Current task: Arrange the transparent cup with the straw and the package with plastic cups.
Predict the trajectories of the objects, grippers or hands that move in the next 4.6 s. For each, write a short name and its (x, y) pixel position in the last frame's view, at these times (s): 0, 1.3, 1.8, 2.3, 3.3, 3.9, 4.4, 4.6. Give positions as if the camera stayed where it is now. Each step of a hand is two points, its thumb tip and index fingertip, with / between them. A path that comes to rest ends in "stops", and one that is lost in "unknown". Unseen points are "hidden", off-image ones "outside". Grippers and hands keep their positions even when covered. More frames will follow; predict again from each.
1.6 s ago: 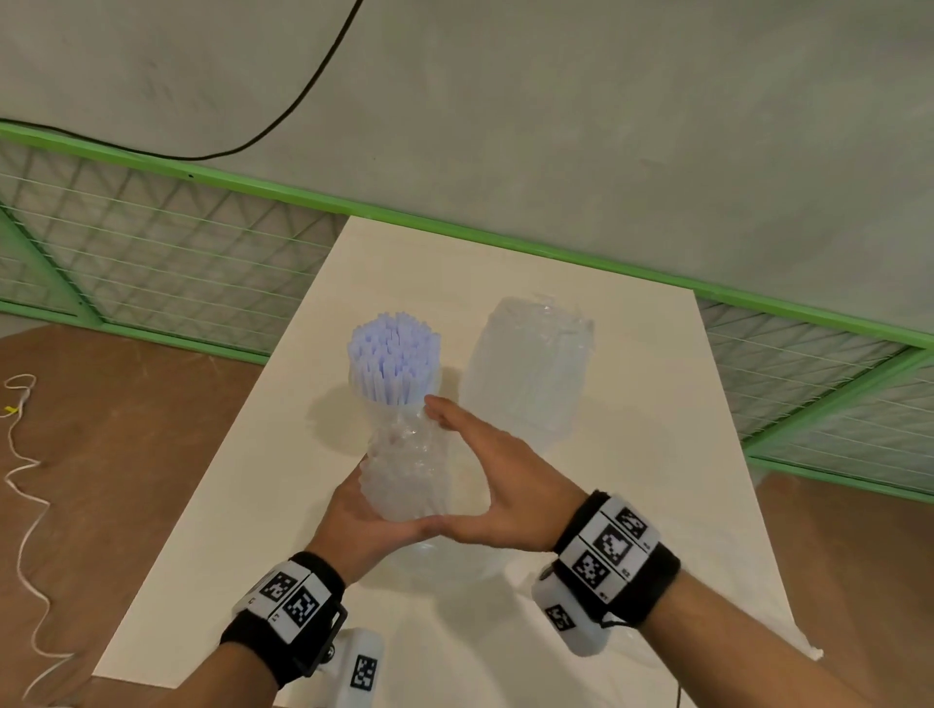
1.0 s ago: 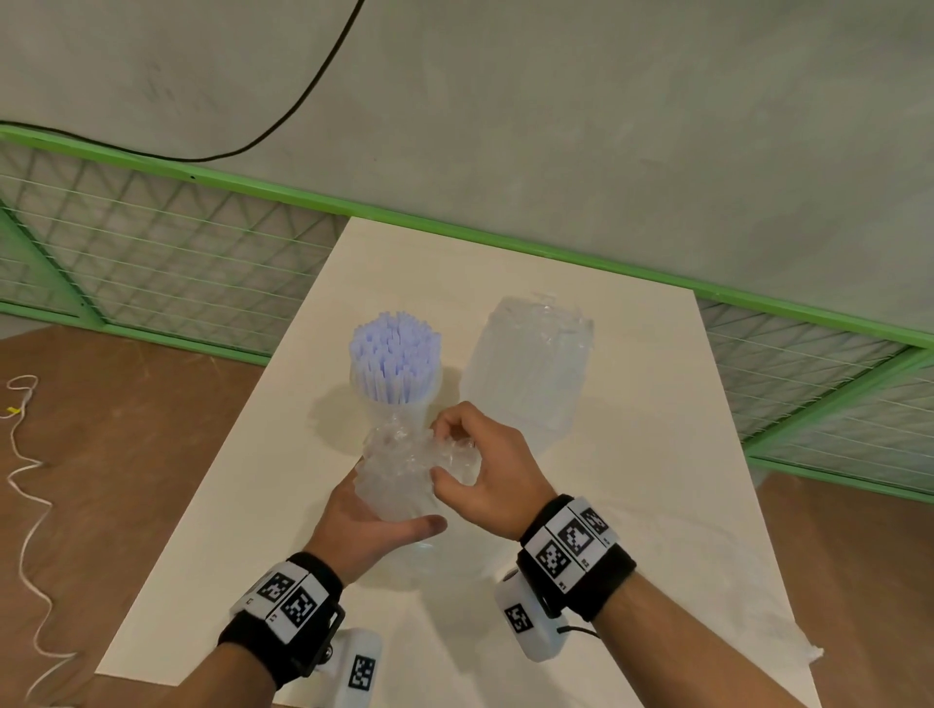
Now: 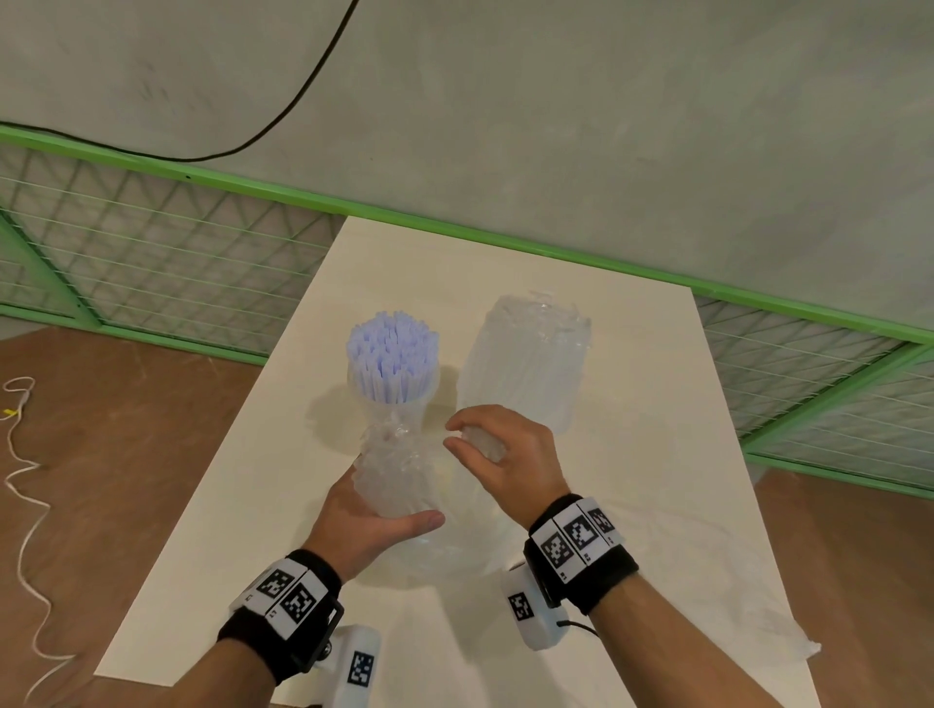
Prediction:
handful of clear straws: (486, 444) (531, 355) hidden hidden hidden hidden hidden hidden
handful of clear straws: hidden hidden hidden hidden (449, 465) (469, 464) (495, 459) (514, 440)
left hand: (442, 523)/(411, 455) (439, 519)/(408, 457) (440, 519)/(409, 458) (440, 517)/(406, 460) (447, 512)/(421, 452) (435, 506)/(409, 454) stops
right hand: (454, 437)/(454, 426) (520, 328)/(526, 307) (496, 385)/(497, 302) (489, 344)/(471, 307) (431, 477)/(423, 441) (447, 457)/(445, 445) (468, 443)/(470, 437) (522, 376)/(536, 358)

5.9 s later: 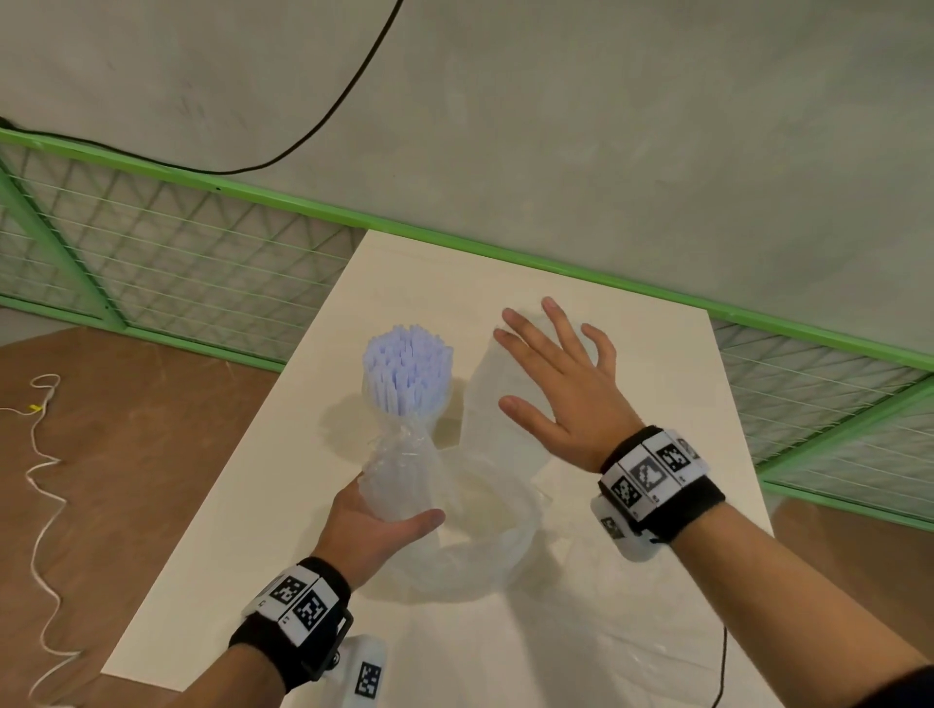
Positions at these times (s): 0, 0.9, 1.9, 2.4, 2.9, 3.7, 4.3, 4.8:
handful of clear straws: hidden (450, 475) (504, 462) (510, 478) (654, 356) (554, 366) hidden hidden
left hand: (441, 520)/(412, 476) (444, 519)/(433, 485) (428, 489)/(430, 481) (436, 486)/(432, 489) (435, 479)/(436, 473) (435, 477)/(432, 475) (439, 478)/(436, 477) (442, 481)/(439, 474)
right hand: (504, 393)/(500, 330) (430, 498)/(419, 447) (467, 449)/(471, 443) (475, 470)/(475, 460) (721, 269)/(750, 238) (547, 333)/(552, 316) (510, 424)/(501, 359) (462, 386)/(479, 340)

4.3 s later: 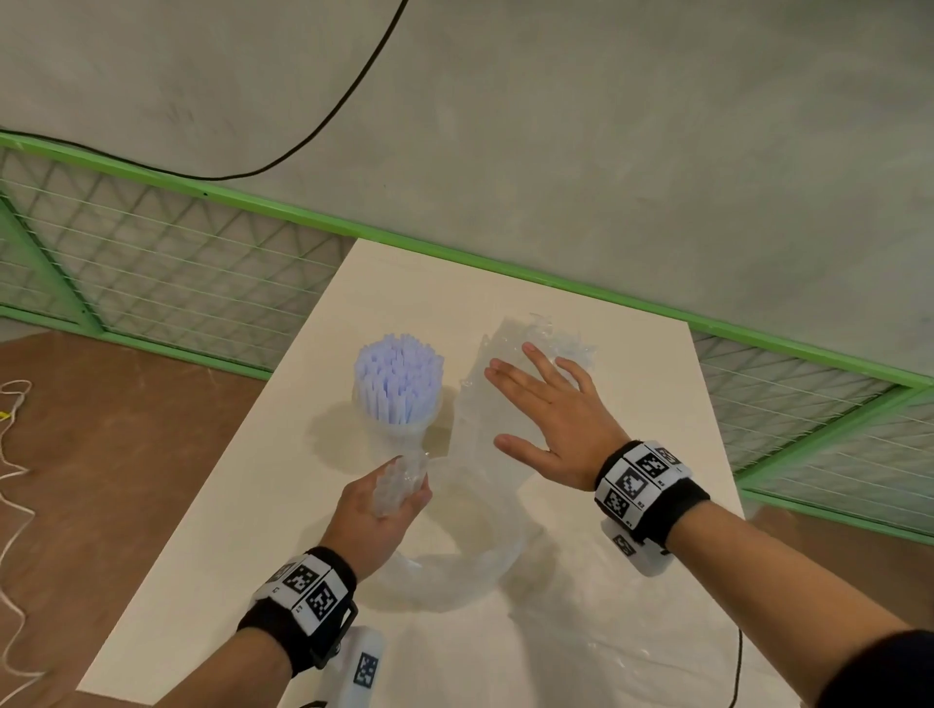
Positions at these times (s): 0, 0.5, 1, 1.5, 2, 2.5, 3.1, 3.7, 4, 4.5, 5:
bundle of clear straws: (400, 482) (401, 486) (402, 486) (405, 491) (400, 503) (557, 412) (550, 388) hidden hidden hidden hidden
right hand: (499, 432)/(491, 368) (453, 395)/(470, 349) (502, 371)/(479, 351) (490, 383)/(482, 355) (358, 525)/(353, 489) (582, 329)/(607, 325) (555, 290)/(574, 290) (506, 408)/(498, 376) (491, 439)/(488, 375) (567, 361)/(553, 338) (533, 341)/(549, 329)

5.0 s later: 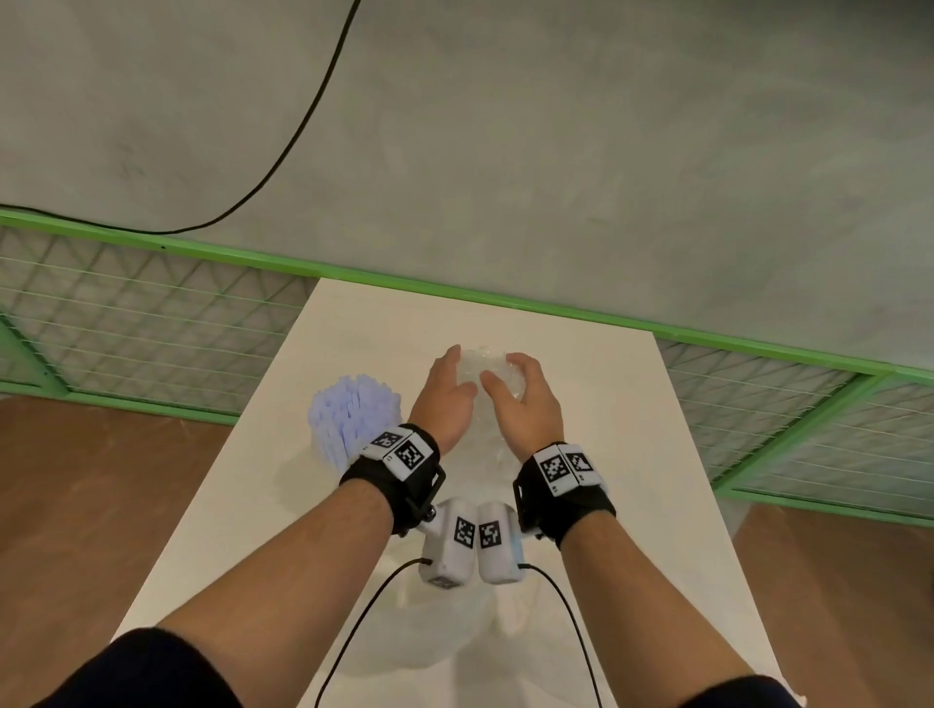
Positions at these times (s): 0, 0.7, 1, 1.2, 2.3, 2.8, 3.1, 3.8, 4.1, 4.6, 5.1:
clear plastic straw bag: (416, 613) (416, 613) (416, 613) (416, 613) (416, 613) (416, 613) (416, 613) (416, 613) (416, 613) (369, 597) (309, 640)
left hand: (469, 383)/(459, 345) (488, 404)/(487, 361) (493, 401)/(485, 350) (500, 402)/(485, 350) (498, 387)/(485, 342) (479, 364)/(471, 318) (468, 427)/(470, 383) (466, 371)/(450, 326) (331, 495)/(334, 503) (313, 551)/(326, 543) (401, 556)/(408, 537)
right hand: (487, 371)/(504, 356) (491, 391)/(498, 348) (495, 375)/(501, 337) (499, 396)/(506, 357) (511, 372)/(521, 332) (514, 401)/(528, 352) (488, 417)/(501, 375) (499, 363)/(512, 334) (559, 493)/(552, 485) (511, 576)/(501, 573) (427, 555)/(422, 538)

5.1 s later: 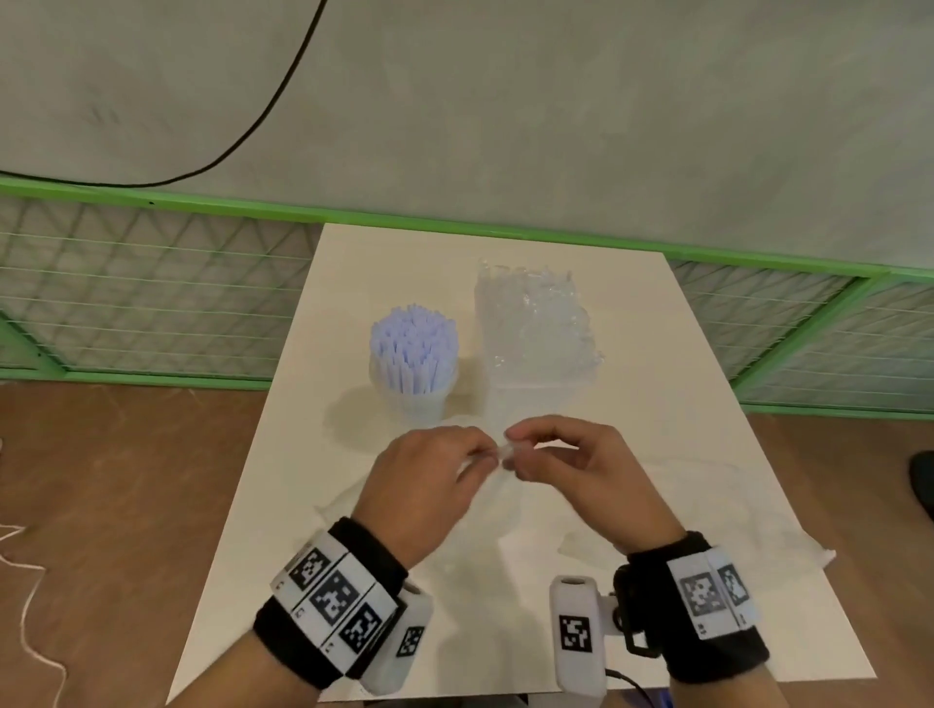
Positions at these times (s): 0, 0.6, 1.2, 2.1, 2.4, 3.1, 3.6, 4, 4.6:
clear plastic straw bag: (489, 504) (589, 454) (731, 408) (759, 403) (715, 383) (700, 429) (684, 377) (761, 435) (786, 416)
left hand: (500, 456)/(498, 442) (428, 349)/(441, 340) (611, 417)/(510, 330) (654, 507)/(672, 367) (668, 478)/(639, 329) (586, 452)/(604, 335) (603, 388)/(541, 283) (555, 374)/(632, 352) (690, 465)/(661, 344)
right hand: (521, 455)/(514, 440) (710, 410)/(714, 414) (770, 397)/(748, 357) (699, 432)/(822, 324) (687, 421)/(733, 314) (754, 288)/(740, 288) (727, 350)/(666, 326) (842, 397)/(791, 373) (837, 391)/(800, 259)

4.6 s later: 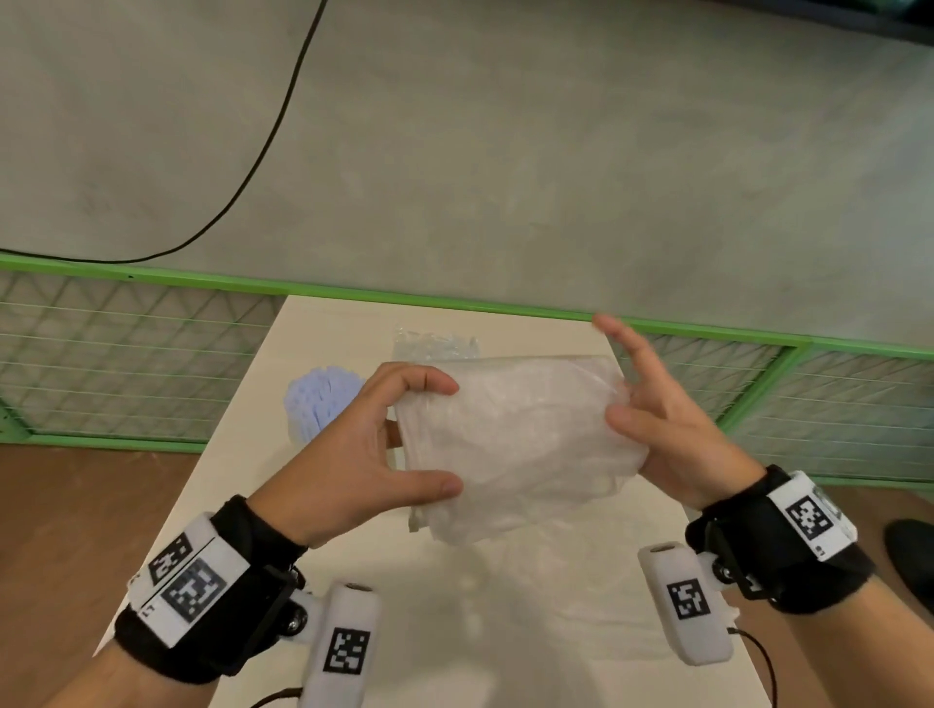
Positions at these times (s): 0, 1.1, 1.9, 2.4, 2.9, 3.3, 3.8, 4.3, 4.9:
clear plastic straw bag: (518, 442) (512, 480) (504, 458) (396, 500) (380, 508) (421, 463) (415, 427) (424, 502) (427, 459)
large clear plastic bag: (591, 591) (591, 591) (591, 591) (591, 591) (562, 585) (509, 571) (482, 456) (509, 472) (520, 452)
left hand: (465, 487)/(460, 391) (447, 432)/(473, 428) (508, 478)/(499, 416) (376, 524)/(419, 498) (417, 550)/(401, 495) (461, 462)/(461, 479) (406, 408)/(414, 389) (444, 482)/(454, 497) (432, 433)/(459, 419)
right hand: (595, 428)/(589, 325) (546, 445)/(527, 406) (545, 398)/(506, 424) (502, 621)/(510, 559) (547, 527)/(534, 509) (586, 433)/(580, 453) (530, 502)/(519, 453) (556, 452)/(549, 441) (584, 426)/(574, 418)

